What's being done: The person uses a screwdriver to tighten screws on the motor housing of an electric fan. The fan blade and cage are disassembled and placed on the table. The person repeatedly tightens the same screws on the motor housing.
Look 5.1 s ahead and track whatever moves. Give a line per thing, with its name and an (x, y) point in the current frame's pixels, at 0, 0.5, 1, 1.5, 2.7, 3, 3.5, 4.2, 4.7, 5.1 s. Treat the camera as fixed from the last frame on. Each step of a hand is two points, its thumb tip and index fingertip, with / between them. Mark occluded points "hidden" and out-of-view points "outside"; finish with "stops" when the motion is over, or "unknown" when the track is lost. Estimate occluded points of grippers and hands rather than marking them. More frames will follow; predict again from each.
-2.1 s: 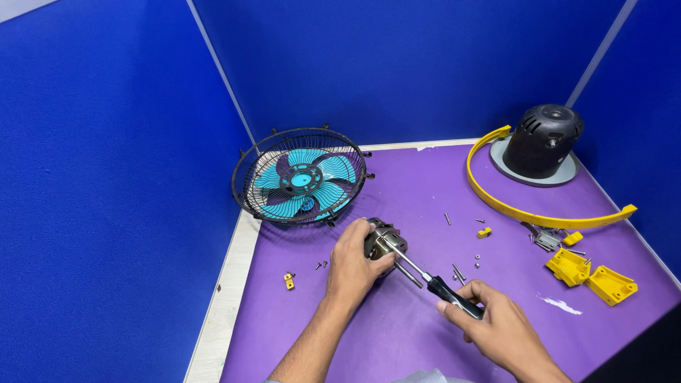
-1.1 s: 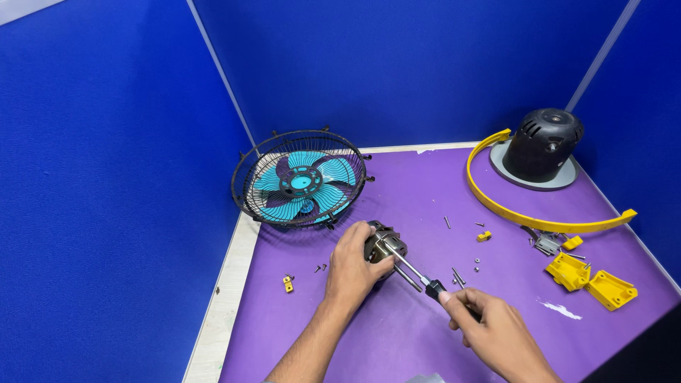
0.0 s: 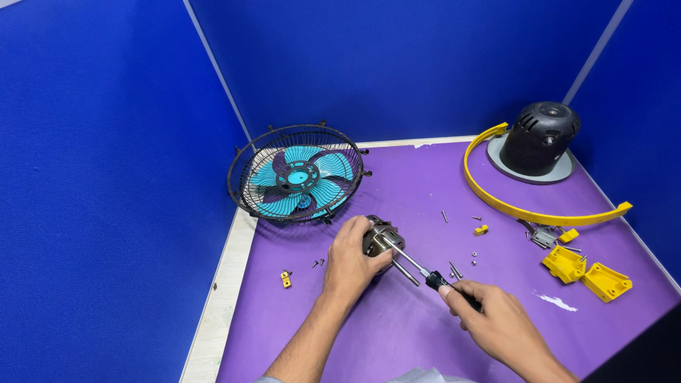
left hand: (391, 252)/(369, 229) (393, 251)/(369, 225) (394, 250)/(372, 231) (394, 249)/(374, 231) (392, 250)/(369, 228) (394, 249)/(371, 228) (394, 249)/(373, 228) (397, 253)/(378, 223) (391, 254)/(371, 229) (401, 255)/(384, 222)
right hand: (439, 291)/(452, 309) (441, 284)/(454, 304) (435, 295)/(451, 306) (441, 305)/(460, 303) (436, 298)/(452, 311) (436, 297)/(446, 309) (438, 296)/(449, 313) (438, 290)/(439, 294) (447, 289)/(447, 306) (441, 295)/(449, 278)

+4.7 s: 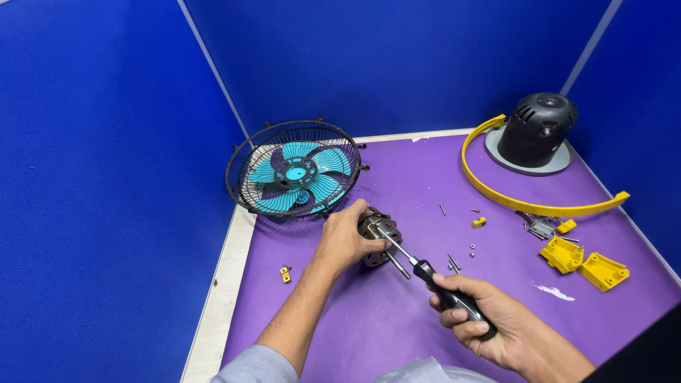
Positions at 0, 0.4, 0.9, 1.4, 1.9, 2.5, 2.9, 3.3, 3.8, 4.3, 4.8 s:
black-handled screwdriver: (428, 273) (432, 270) (441, 266) (444, 268) stops
metal fan motor with shaft: (377, 235) (382, 234) (387, 231) stops
left hand: (388, 244)/(367, 220) (397, 245)/(380, 213) (406, 240)/(392, 204) (410, 237)/(392, 204) (408, 237)/(391, 208) (409, 239)/(396, 207) (411, 240)/(398, 208) stops
right hand: (442, 277)/(443, 294) (437, 283)/(445, 267) (443, 286)/(460, 280) (450, 275)/(453, 288) (472, 272)/(459, 288) (461, 274)/(444, 289) (459, 278)/(453, 293) (451, 271)/(446, 299) (469, 269)/(447, 281) (459, 277)/(458, 288) (455, 267)/(448, 290)

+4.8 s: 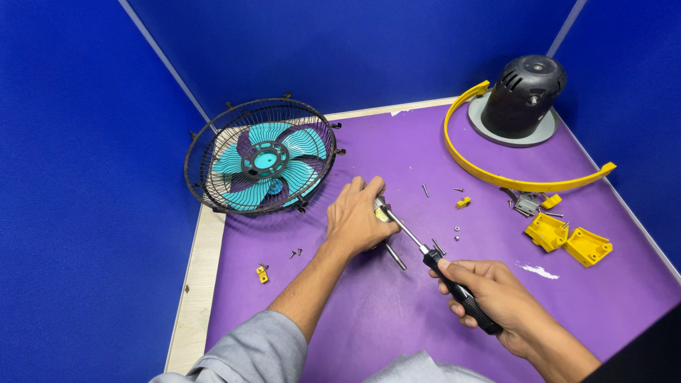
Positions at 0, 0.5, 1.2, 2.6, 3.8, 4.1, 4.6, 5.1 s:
black-handled screwdriver: (433, 259) (436, 258) (475, 257) (491, 257) (497, 262) stops
metal fan motor with shaft: (371, 219) (370, 219) (377, 216) (361, 234) (374, 232) (365, 236) (371, 235) (371, 235)
long silver screw: (438, 247) (438, 247) (438, 247) (438, 247) (447, 250) (453, 254) (462, 260) (477, 257)
small silver nut: hidden hidden (440, 256) (440, 256) (440, 256) (440, 256) (440, 256) (416, 238)
left hand: (397, 227)/(380, 196) (393, 227)/(380, 197) (403, 229)/(384, 182) (379, 256)/(347, 216) (389, 257)/(354, 206) (377, 242)/(346, 216) (420, 254)/(416, 251) (452, 260)/(441, 254)
right hand: (441, 260)/(434, 283) (452, 258)/(436, 273) (481, 263)/(467, 280) (479, 265)/(494, 246) (452, 259)/(461, 249) (451, 263)/(460, 255) (467, 253)/(466, 250) (474, 262)/(473, 260)

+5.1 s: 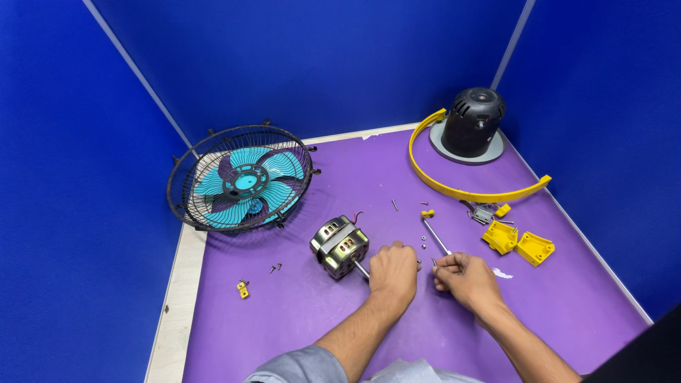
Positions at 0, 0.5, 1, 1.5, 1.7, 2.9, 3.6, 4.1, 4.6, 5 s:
black-handled screwdriver: (458, 265) (458, 265) (458, 265) (458, 265) (458, 265) (458, 265) (447, 264) (410, 286) (408, 282) (405, 282)
long silver screw: (435, 263) (405, 248) (356, 232) (354, 235) (352, 235) (357, 237) stops
small silver nut: (380, 247) (361, 233) (343, 220) (348, 222) (348, 222) hidden hidden hidden hidden hidden
left hand: (416, 269)/(406, 264) (379, 227)/(376, 228) (339, 215)/(337, 213) (348, 221)/(342, 220) (348, 221)/(342, 220) (358, 252)/(342, 225) (366, 251)/(345, 223) stops
right hand: (435, 269)/(435, 268) (409, 252)/(405, 251) (361, 236)/(361, 236) (362, 239)/(360, 231) (360, 238)/(359, 232) (364, 242)/(369, 237) (450, 274)/(452, 272) (419, 292)/(416, 288) (418, 289)/(419, 305) (412, 295)/(424, 311)

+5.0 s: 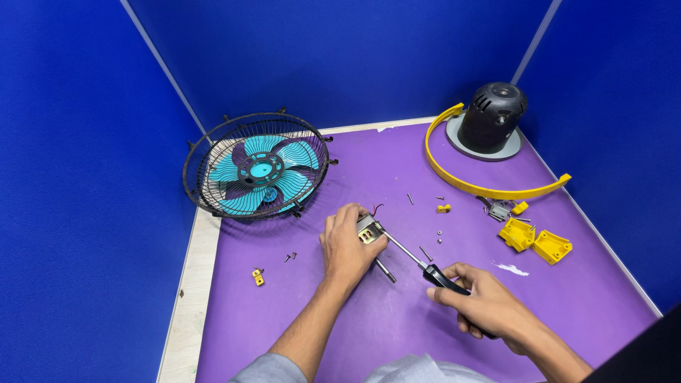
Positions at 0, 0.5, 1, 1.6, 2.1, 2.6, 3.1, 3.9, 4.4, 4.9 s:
right hand: (434, 286)/(445, 301) (432, 294)/(451, 298) (435, 288)/(447, 298) (430, 286)/(445, 301) (429, 294)/(446, 295) (431, 290)/(443, 299) (435, 281)/(439, 298) (436, 281)/(446, 300) (430, 292)/(446, 296) (428, 301)/(447, 294)

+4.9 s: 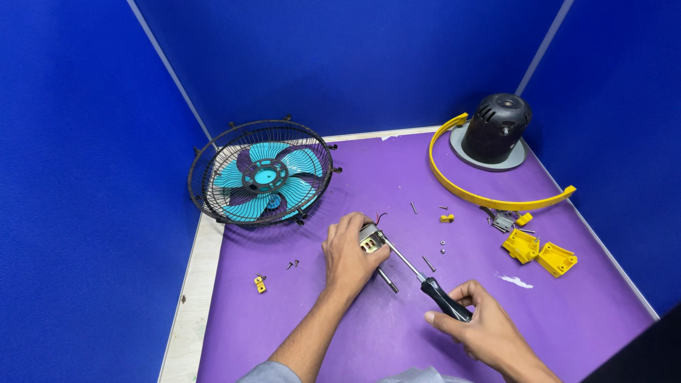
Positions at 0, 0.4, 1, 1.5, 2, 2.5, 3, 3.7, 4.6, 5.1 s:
right hand: (430, 313)/(450, 306) (434, 304)/(448, 306) (437, 303)/(451, 308) (438, 298)/(448, 309) (436, 301)/(451, 308) (436, 293)/(444, 309) (432, 302)/(448, 307) (439, 294)/(445, 302) (434, 307)/(450, 308) (438, 299)/(451, 309)

